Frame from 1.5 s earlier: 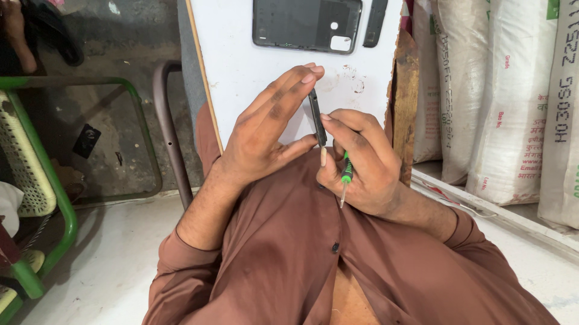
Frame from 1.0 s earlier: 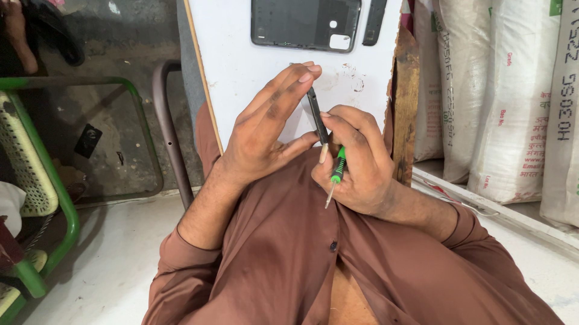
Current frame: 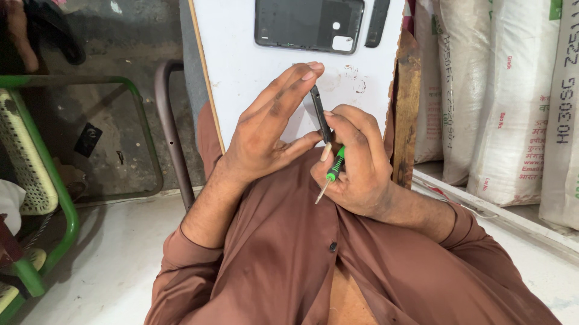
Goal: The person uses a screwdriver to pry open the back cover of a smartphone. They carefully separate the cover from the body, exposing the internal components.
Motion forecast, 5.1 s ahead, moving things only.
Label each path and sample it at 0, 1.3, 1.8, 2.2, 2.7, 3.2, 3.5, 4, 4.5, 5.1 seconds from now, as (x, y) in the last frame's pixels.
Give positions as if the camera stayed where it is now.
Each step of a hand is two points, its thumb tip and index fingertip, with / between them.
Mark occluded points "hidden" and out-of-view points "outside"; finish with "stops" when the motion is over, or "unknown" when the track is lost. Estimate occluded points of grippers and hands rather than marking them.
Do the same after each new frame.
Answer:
green and black screwdriver: (335, 169) (351, 175) (358, 163) (366, 136) (364, 115) (365, 123) (364, 125) (365, 128) (364, 131) (352, 138)
left hand: (329, 140)/(313, 75) (325, 140)/(291, 72) (327, 147)/(311, 82) (325, 143)/(315, 70) (318, 140)/(310, 56) (323, 144)/(315, 59) (324, 143)/(316, 61) (326, 144)/(324, 68) stops
right hand: (326, 142)/(332, 112) (325, 150)/(326, 119) (323, 145)/(322, 112) (328, 131)/(325, 98) (324, 122)/(319, 92) (325, 128)/(322, 93) (328, 129)/(324, 93) (331, 127)/(329, 96) (333, 128)/(333, 97) (332, 126)/(333, 92)

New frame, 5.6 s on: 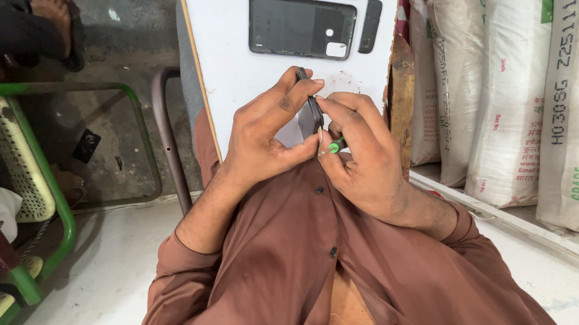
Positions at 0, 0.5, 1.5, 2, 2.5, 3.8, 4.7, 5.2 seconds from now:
black smartphone body: (311, 108) (310, 109) (313, 113) (311, 116) (310, 119) stops
green and black screwdriver: (336, 146) (343, 139) (359, 156) (356, 167) (353, 173) (347, 178) (349, 178) (352, 172)
left hand: (318, 135)/(317, 78) (322, 133)/(315, 80) (324, 145)/(302, 71) (323, 149)/(304, 77) (321, 150)/(303, 81) (324, 142)/(300, 86) (324, 141)/(300, 96) (325, 144)/(300, 96)
right hand: (325, 135)/(323, 99) (324, 144)/(319, 101) (325, 144)/(326, 109) (322, 150)/(324, 118) (323, 151)/(323, 123) (324, 151)/(325, 126) (324, 150)/(325, 126) (322, 156)/(321, 127)

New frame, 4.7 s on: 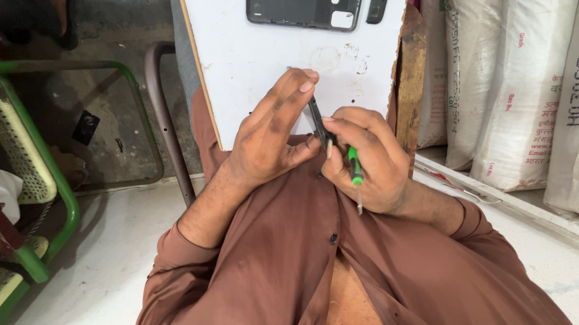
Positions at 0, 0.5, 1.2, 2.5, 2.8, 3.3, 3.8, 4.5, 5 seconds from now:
green and black screwdriver: (356, 172) (360, 166) (365, 157) (376, 158) (380, 159) (382, 149) (377, 150) (368, 160) (397, 148)
left hand: (330, 133)/(305, 84) (331, 136)/(306, 85) (332, 131)/(316, 88) (328, 132)/(326, 99) (322, 128)/(328, 100) (323, 127)/(331, 101) (317, 121)/(328, 102) (314, 116)/(327, 105) (316, 138)/(286, 63)
right hand: (330, 143)/(331, 118) (327, 149)/(328, 118) (334, 140)/(334, 111) (339, 146)/(339, 120) (342, 145)/(342, 122) (342, 145)/(342, 117) (340, 145)/(340, 118) (339, 142)/(344, 117) (352, 134)/(360, 102)

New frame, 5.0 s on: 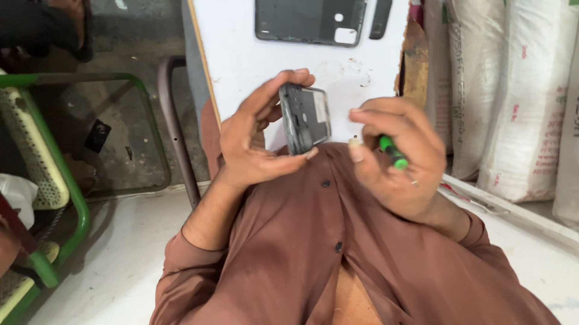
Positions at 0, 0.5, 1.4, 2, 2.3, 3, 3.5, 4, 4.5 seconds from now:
black smartphone body: (305, 117) (301, 118) (305, 125) (307, 132) (305, 131) (312, 117) (314, 114) (310, 115) (309, 114)
green and black screwdriver: (394, 155) (339, 131) (337, 144) (346, 140) (344, 143) (361, 128) (355, 129) stops
left hand: (316, 146)/(283, 76) (305, 153)/(285, 77) (307, 157)/(292, 83) (309, 165)/(301, 94) (308, 163)/(298, 93) (329, 155)/(310, 110) (328, 160)/(307, 114) (328, 158)/(304, 115) (327, 159)/(300, 116)
right hand: (350, 142)/(357, 111) (297, 166)/(304, 89) (302, 164)/(301, 102) (303, 176)/(308, 99) (303, 169)/(309, 102) (324, 152)/(319, 113) (321, 150)/(317, 118) (319, 149)/(314, 118) (317, 149)/(312, 118)

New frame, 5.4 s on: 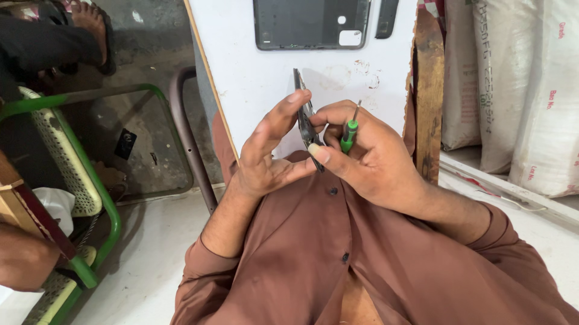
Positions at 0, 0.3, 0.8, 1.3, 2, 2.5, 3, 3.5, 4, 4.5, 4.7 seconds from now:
black smartphone body: (307, 122) (304, 113) (295, 118) (295, 123) (288, 123) (281, 114) (284, 110) (282, 106) (287, 102) (285, 116) (284, 118)
green and black screwdriver: (350, 132) (353, 141) (349, 153) (345, 151) (358, 130) (327, 140) (320, 136) (319, 126) (321, 120) stops
left hand: (327, 163)/(264, 121) (324, 167)/(263, 131) (323, 158)/(294, 133) (326, 164)/(296, 140) (312, 170)/(269, 119) (308, 160)/(254, 109) (308, 151)/(255, 110) (307, 147)/(256, 117) (308, 153)/(260, 113) (308, 157)/(262, 102) (310, 162)/(265, 96)
right hand: (316, 154)/(312, 124) (319, 170)/(313, 132) (321, 169)/(310, 135) (316, 167)/(306, 133) (316, 161)/(311, 113) (292, 167)/(287, 126) (293, 168)/(290, 114) (294, 170)/(293, 120) (290, 166)/(296, 121) (296, 161)/(294, 123) (296, 160)/(291, 118)

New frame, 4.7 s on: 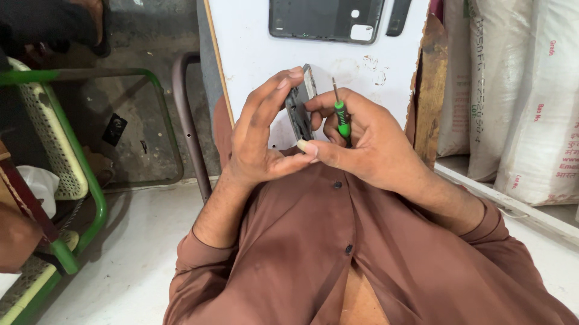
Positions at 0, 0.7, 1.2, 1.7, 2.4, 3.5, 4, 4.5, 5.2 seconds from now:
black smartphone body: (301, 107) (291, 120) (307, 115) (323, 127) (317, 126) (323, 116) (321, 112) (304, 92) (313, 100)
green and black screwdriver: (341, 116) (386, 93) (396, 91) (387, 117) (382, 103) (390, 106) (381, 89) (360, 61) (368, 90)
left hand: (322, 154)/(287, 82) (252, 136)/(273, 62) (259, 73)/(323, 54) (306, 106)/(351, 87) (301, 98)/(349, 89) (304, 91)/(308, 79) (315, 107)/(313, 81) (302, 66)/(285, 47) (313, 96)/(299, 75)
right hand: (309, 150)/(306, 108) (345, 113)/(351, 80) (352, 105)/(361, 68) (339, 120)/(356, 91) (336, 109)/(356, 91) (343, 115)/(349, 98) (332, 96)/(340, 82) (318, 55)/(334, 71) (326, 99)/(328, 84)

